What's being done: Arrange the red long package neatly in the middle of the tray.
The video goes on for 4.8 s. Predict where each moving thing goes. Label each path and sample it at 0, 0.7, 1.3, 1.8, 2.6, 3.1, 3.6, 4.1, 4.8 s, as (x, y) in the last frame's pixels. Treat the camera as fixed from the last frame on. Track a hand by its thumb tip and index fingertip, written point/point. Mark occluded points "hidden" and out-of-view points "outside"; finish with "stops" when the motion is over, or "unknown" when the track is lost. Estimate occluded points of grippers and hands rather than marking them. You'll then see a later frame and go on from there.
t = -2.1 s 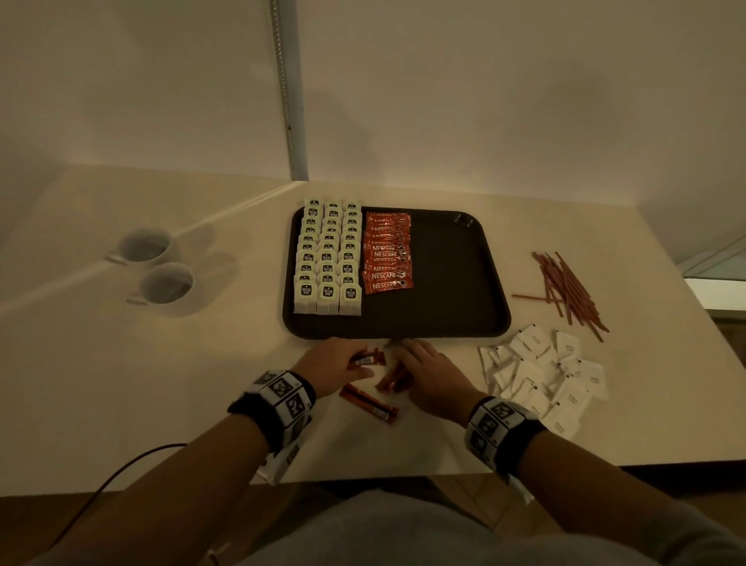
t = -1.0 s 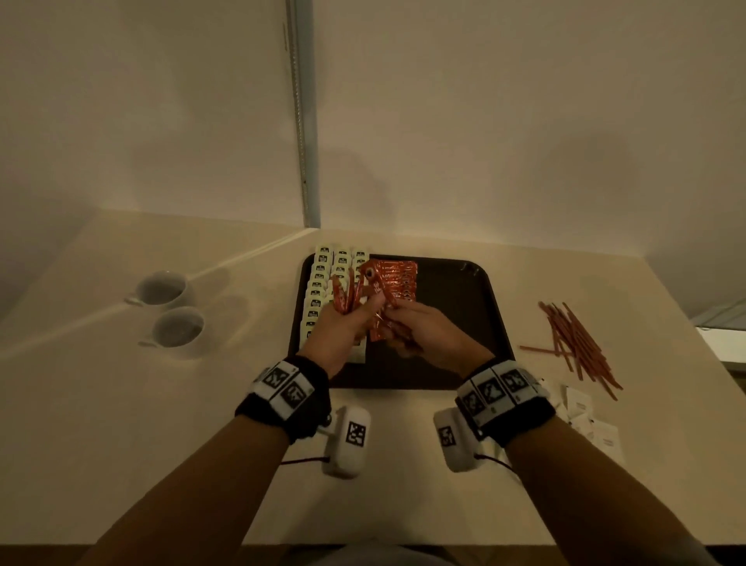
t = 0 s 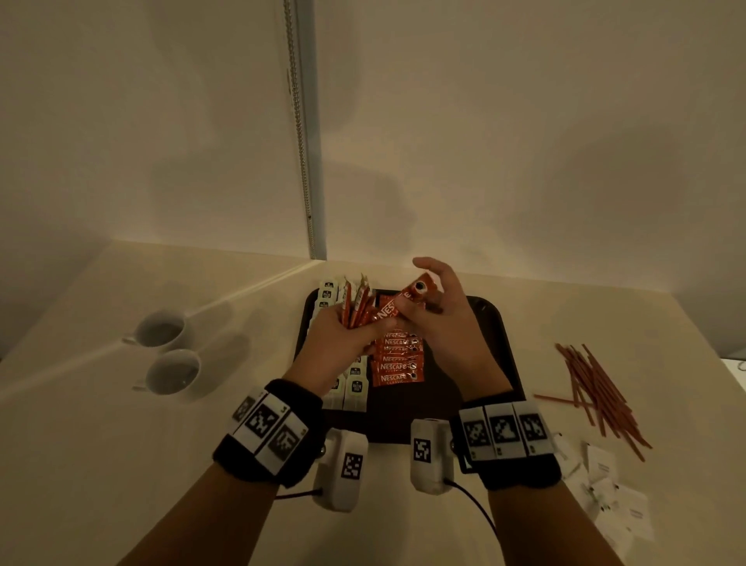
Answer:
red Nescafe sachet: (399, 300) (379, 292) (387, 330) (393, 377) (392, 375) (392, 375) (392, 375) (392, 375) hidden
red Nescafe sachet: hidden hidden hidden hidden hidden (348, 328) (352, 321) (354, 320) (403, 381)
bunch of red sachets: (356, 305) (345, 276) (307, 309) (278, 320) (308, 326) (303, 311) (321, 296) (309, 300) (282, 330)
left hand: (394, 317)/(389, 307) (373, 280)/(366, 284) (340, 306)/(335, 312) (298, 330)/(298, 332) (333, 338)/(333, 337) (341, 323)/(335, 328) (347, 314)/(345, 307) (341, 312)/(339, 310) (298, 326)/(301, 327)
right hand: (399, 300)/(410, 266) (392, 307)/(385, 295) (415, 333)/(405, 326) (416, 381)/(414, 373) (398, 340)/(404, 338) (367, 303)/(369, 302) (364, 318)/(358, 312) (379, 317)/(368, 308) (430, 377)/(425, 372)

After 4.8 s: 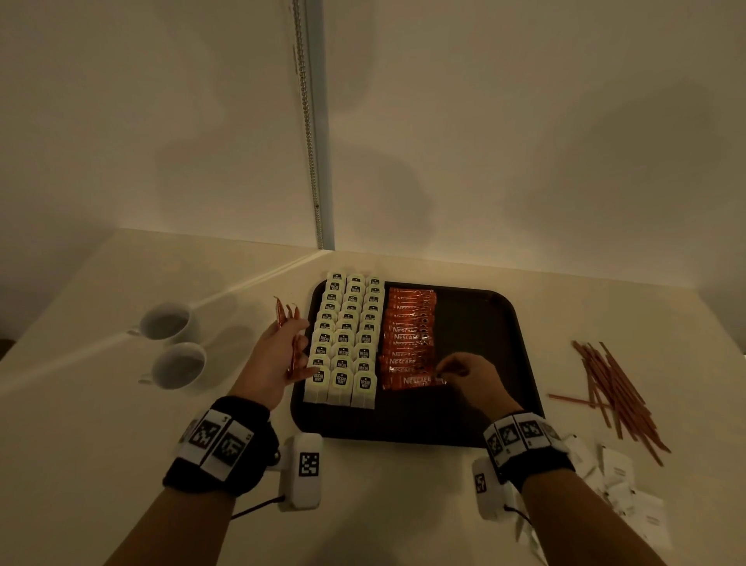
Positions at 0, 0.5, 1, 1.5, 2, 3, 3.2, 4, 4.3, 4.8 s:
red Nescafe sachet: hidden hidden hidden (359, 339) (365, 315) (365, 306) (390, 312) (405, 388) (405, 391) (403, 395)
bunch of red sachets: (289, 327) (290, 327) (312, 327) (340, 321) (314, 300) (310, 292) (296, 298) (284, 311) (289, 312) hidden
left hand: (306, 322)/(309, 324) (308, 323)/(311, 324) (328, 332)/(334, 333) (364, 323)/(364, 336) (355, 312)/(353, 311) (345, 302)/(347, 301) (322, 295)/(329, 311) (304, 321)/(298, 323) (299, 327)/(299, 328) (353, 325)/(355, 323)
right hand: (442, 375)/(436, 370) (428, 381)/(424, 376) (428, 381)/(432, 373) (375, 306)/(378, 293) (362, 318)/(367, 308) (400, 298)/(395, 292) (425, 313)/(417, 307) (426, 391)/(430, 384) (429, 391)/(432, 385) (395, 326)/(395, 325)

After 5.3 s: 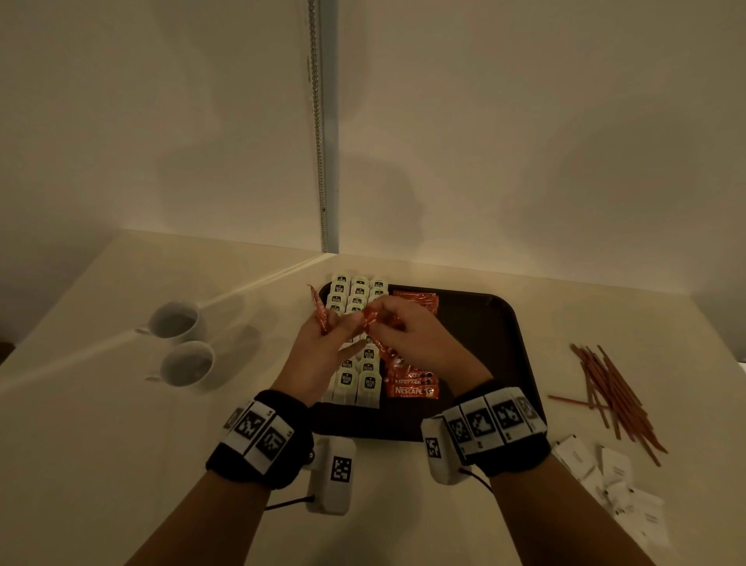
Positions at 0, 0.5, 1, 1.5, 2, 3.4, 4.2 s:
red Nescafe sachet: (373, 327) (366, 314) (378, 309) (414, 384) (410, 400) stops
red Nescafe sachet: (321, 310) (303, 317) (319, 304) (311, 332) (320, 336) (369, 328) (382, 322)
left hand: (356, 313)/(353, 327) (343, 321)/(348, 306) (366, 321)/(364, 305) (306, 315)/(338, 335) (313, 347)/(336, 335) (370, 333)/(364, 294) (376, 321)/(377, 305)
right hand: (370, 320)/(363, 311) (382, 300)/(383, 295) (406, 297)/(399, 289) (443, 381)/(436, 375) (431, 403)/(433, 395) (388, 335)/(382, 323) (405, 336)/(404, 325)

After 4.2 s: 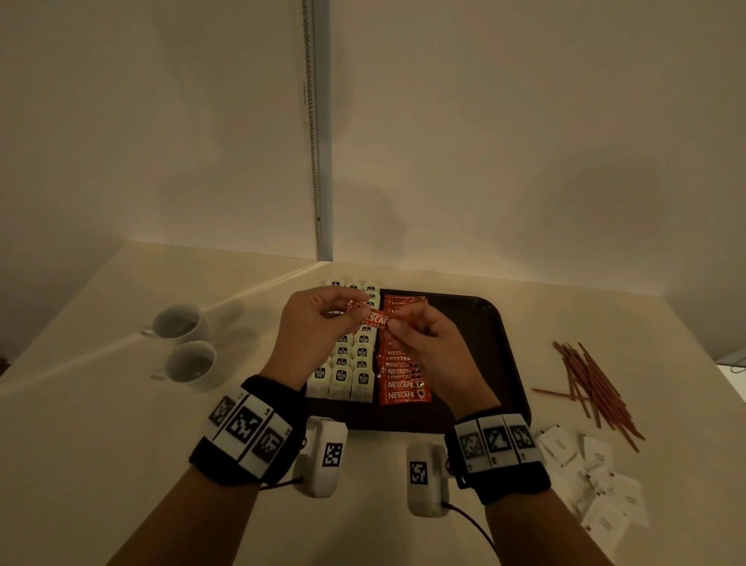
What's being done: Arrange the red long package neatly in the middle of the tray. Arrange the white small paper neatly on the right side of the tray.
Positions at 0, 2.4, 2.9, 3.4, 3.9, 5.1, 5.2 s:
red Nescafe sachet: (373, 316) (406, 409) stops
pile of white sugar packets: (594, 480) (594, 480) (593, 489) (536, 504) (405, 500) (385, 503) (383, 504)

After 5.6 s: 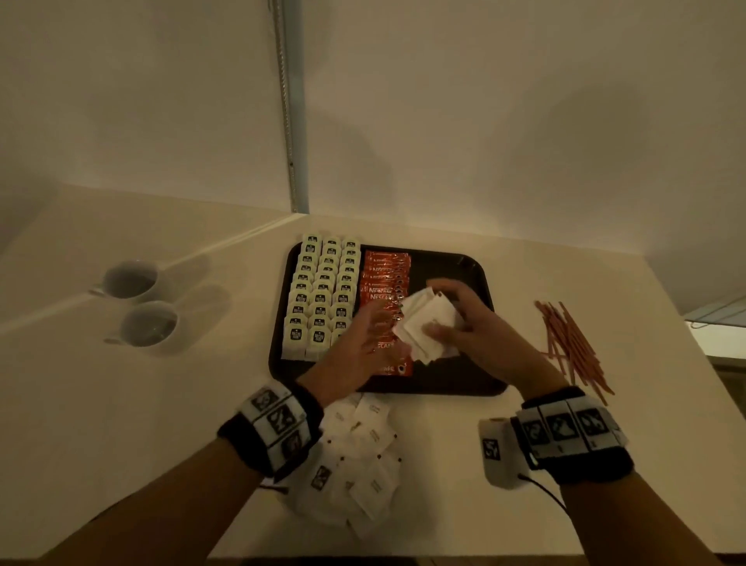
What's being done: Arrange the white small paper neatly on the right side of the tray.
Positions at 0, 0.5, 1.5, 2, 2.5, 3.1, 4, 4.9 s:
small stack of white sugar packets: (427, 326) (388, 241) (358, 218) (356, 231) (337, 250) (339, 242) (341, 213) (336, 229)
white sugar packet: hidden hidden (405, 229) (406, 233) (427, 263) (423, 259) (423, 224) (423, 224)
white sugar packet: hidden hidden hidden hidden hidden hidden (381, 207) (451, 261)
left hand: (411, 354)/(396, 306) (383, 222)/(400, 221) (388, 218)/(384, 202) (382, 236)/(380, 220) (343, 245)/(350, 231) (340, 237)/(346, 224) (366, 222)/(355, 208) (336, 223)/(345, 215)
right hand: (428, 328)/(425, 285) (424, 204)/(410, 184) (414, 237)/(420, 224) (419, 240)/(412, 233) (438, 265)/(442, 260) (434, 252)/(443, 251) (386, 225)/(376, 213) (462, 268)/(465, 265)

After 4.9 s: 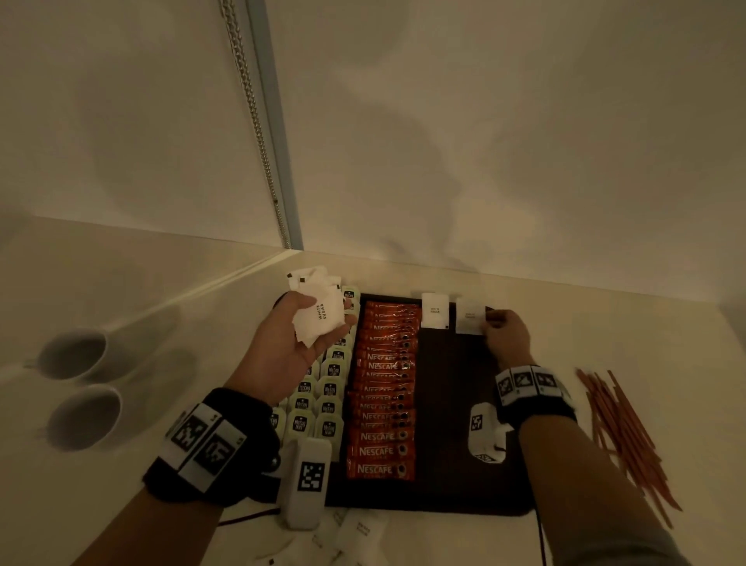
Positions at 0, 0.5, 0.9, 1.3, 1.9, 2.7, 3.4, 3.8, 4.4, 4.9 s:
small stack of white sugar packets: (316, 305) (319, 307) (321, 300) (304, 299) (305, 307) (304, 309) (297, 296) (310, 295) (298, 311) (309, 304)
white sugar packet: (471, 316) (462, 311) (455, 312) stops
white sugar packet: hidden hidden (354, 318) (360, 307) (416, 308) (436, 319) (429, 319) stops
white sugar packet: hidden hidden hidden hidden hidden (314, 308) (345, 298) (360, 309) (463, 319) (460, 323)
white sugar packet: hidden hidden hidden hidden hidden hidden hidden hidden (304, 312) (323, 304)
left hand: (314, 299)/(330, 282) (317, 303)/(324, 286) (342, 302)/(339, 290) (330, 301)/(328, 285) (323, 304)/(323, 286) (303, 305)/(312, 289) (332, 305)/(322, 287) (331, 298)/(331, 289) (294, 308)/(305, 294) (312, 300)/(316, 286)
right hand: (485, 324)/(489, 318) (473, 317)/(483, 316) (365, 297)/(359, 285) (370, 319)/(377, 314) (430, 312)/(430, 312) (450, 319)/(455, 316) (350, 313)/(363, 284) (377, 317)/(369, 309) (478, 326)/(481, 321) (430, 288)/(429, 283)

